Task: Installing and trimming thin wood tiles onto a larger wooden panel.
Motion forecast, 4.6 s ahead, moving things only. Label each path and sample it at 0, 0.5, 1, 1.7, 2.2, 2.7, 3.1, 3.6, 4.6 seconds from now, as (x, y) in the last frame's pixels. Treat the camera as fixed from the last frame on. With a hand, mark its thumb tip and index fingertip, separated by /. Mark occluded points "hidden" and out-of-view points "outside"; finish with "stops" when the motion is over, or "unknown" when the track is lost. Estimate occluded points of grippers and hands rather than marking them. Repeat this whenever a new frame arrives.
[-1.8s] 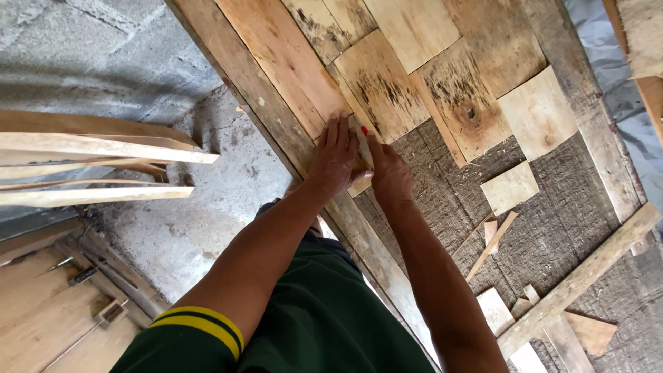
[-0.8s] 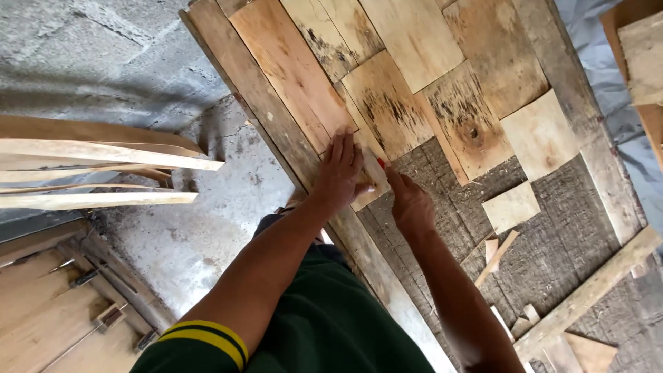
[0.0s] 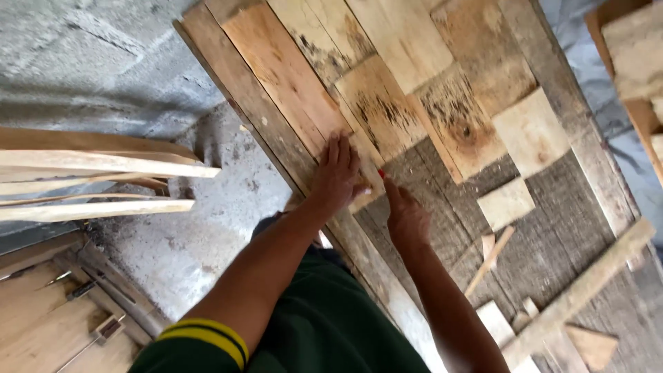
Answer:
red utility knife: (383, 175) (391, 184) (394, 189) (471, 260) (474, 281) stops
left hand: (368, 188)/(352, 142) (371, 189)/(352, 144) (372, 189)/(351, 144) (362, 180)/(359, 144) (344, 161)/(359, 157) (334, 167)/(357, 151) (336, 171)/(354, 159) (326, 165)/(343, 161) (325, 173)/(348, 158)
right hand: (400, 205)/(388, 176) (411, 213)/(392, 189) (416, 216)/(396, 191) (467, 275)/(470, 267) (370, 217)/(389, 212) (365, 214)/(390, 209) (367, 214)/(391, 207) (374, 215)/(386, 211) (376, 215)/(389, 212)

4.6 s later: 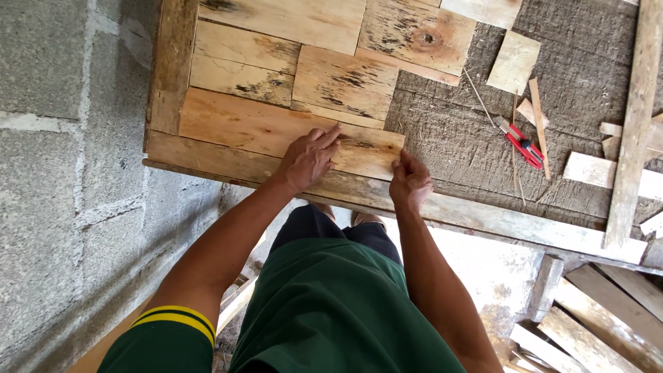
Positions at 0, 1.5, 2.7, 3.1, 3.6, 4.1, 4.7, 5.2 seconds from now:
small wood tile with dark streak: (368, 151) (351, 152) stops
left hand: (330, 168)/(336, 143) (322, 159)/(332, 145) (328, 122)/(332, 99) (346, 87)/(355, 60) (346, 88)/(354, 61) (345, 86)/(355, 61) (350, 90)/(355, 64) (351, 90)/(354, 65)
right hand: (396, 163)/(404, 152) (353, 130)/(359, 96) (332, 100)/(349, 67) (345, 96)/(360, 64) (393, 64)/(395, 64) (391, 58)/(394, 61) (373, 77)/(385, 47) (369, 80)/(382, 50)

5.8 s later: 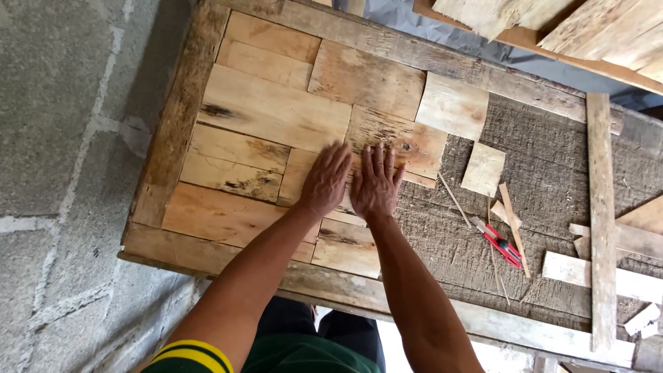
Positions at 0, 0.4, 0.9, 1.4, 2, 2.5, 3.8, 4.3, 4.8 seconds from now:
left hand: (341, 171)/(350, 147) (359, 152)/(356, 121) (357, 155)/(355, 123) (355, 159)/(352, 125) (355, 157)/(351, 124) (354, 156)/(349, 124) (357, 161)/(352, 128) (355, 160)/(350, 124) (356, 162)/(346, 121)
right hand: (356, 169)/(369, 145) (357, 167)/(369, 144) (362, 130)/(368, 103) (358, 125)/(359, 97) (357, 125)/(358, 97) (423, 113)/(424, 103) (493, 248)/(496, 223) (453, 177)/(457, 168) (442, 155)/(448, 150)

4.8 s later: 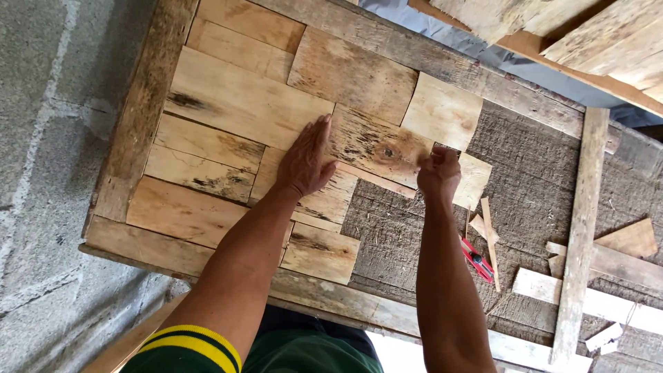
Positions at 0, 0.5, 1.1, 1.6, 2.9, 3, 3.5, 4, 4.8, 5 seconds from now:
red utility knife: (474, 258) (474, 258) (474, 258) (474, 258) (474, 258) (483, 249) (478, 236) (500, 237) (480, 259) (483, 254)
wood tile with round knot: (379, 146) (381, 149) (421, 215) (411, 239) (411, 239) (411, 239) (412, 240) (419, 244) (420, 242) (421, 234)
narrow orange wood strip: (491, 243) (491, 243) (491, 243) (491, 243) (491, 243) (491, 243) (507, 248) (499, 218) (492, 229) (492, 229)
small orange wood scrap: (483, 228) (483, 228) (483, 228) (483, 228) (483, 228) (483, 228) (486, 223) (481, 216) (476, 207) (476, 207)
thin pale wood sliver: (432, 200) (432, 200) (432, 200) (432, 200) (432, 200) (432, 200) (432, 200) (467, 221) (509, 212) (509, 212)
left hand: (336, 160)/(327, 116) (336, 161)/(325, 116) (337, 158)/(333, 124) (336, 157)/(335, 122) (376, 240)/(378, 230) (390, 255)/(394, 235) (392, 263)/(403, 239) (398, 279)/(407, 240) (406, 257)/(407, 226) (405, 246)/(408, 219)
right hand: (427, 157)/(434, 152) (431, 156)/(433, 154) (482, 189)/(480, 180) (450, 202)/(443, 192) (458, 245)/(470, 231) (460, 242)/(473, 232) (443, 223)/(453, 217) (471, 218)/(473, 222) (444, 250)/(445, 243) (447, 242)/(450, 236)

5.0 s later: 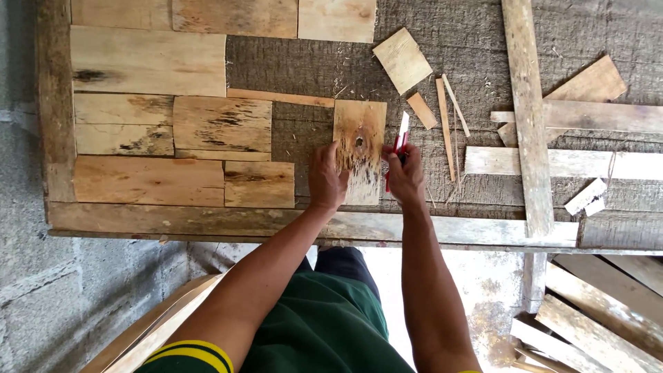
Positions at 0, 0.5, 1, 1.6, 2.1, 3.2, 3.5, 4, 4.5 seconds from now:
red utility knife: (399, 147) (398, 132) (390, 114) (390, 110) (388, 114) (388, 136) (389, 138) (389, 148) (389, 162)
left hand: (349, 169)/(337, 139) (371, 169)/(377, 121) (370, 173)/(375, 122) (368, 164)/(375, 124) (368, 172)/(376, 120) (369, 175)/(378, 120) stops
right hand: (394, 155)/(398, 148) (397, 147)/(406, 118) (384, 154)/(396, 113) (389, 153)/(394, 112) (385, 162)/(393, 115) (386, 184)/(392, 140) (387, 183)/(391, 143) (384, 183)/(391, 153) (385, 192)/(391, 165)

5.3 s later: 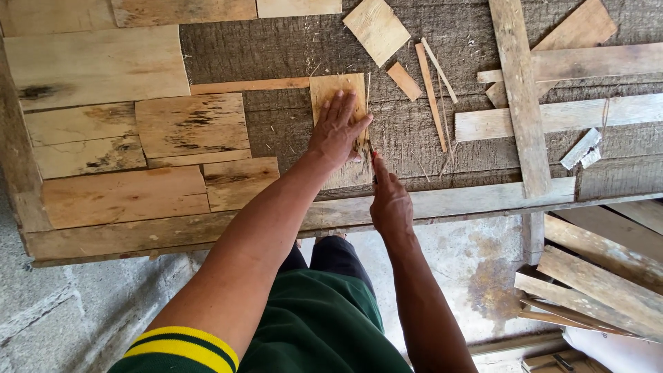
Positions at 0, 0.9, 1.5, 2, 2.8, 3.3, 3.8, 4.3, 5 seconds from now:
red utility knife: (374, 156) (377, 181) (378, 196) (379, 155) (370, 130) (406, 172) (427, 146) (421, 156) (421, 156)
wood tile with round knot: (341, 131) (341, 131) (341, 131) (341, 131) (341, 131) (341, 131) (339, 137) (350, 143) (299, 103)
left hand: (357, 161)/(374, 114) (357, 158)/(373, 114) (357, 158)/(373, 114) (357, 163)/(356, 96) (355, 160)/(365, 103) (356, 162)/(362, 101) (322, 149)/(311, 127) (327, 155)/(318, 144) (206, 82)/(202, 61)
right hand: (379, 187)/(379, 157) (381, 212)/(383, 179) (381, 227)/(383, 195) (382, 172)/(384, 146) (377, 164)/(376, 129) (402, 194)/(405, 162) (410, 159)/(417, 132) (376, 152)/(379, 144) (357, 92)/(354, 91)

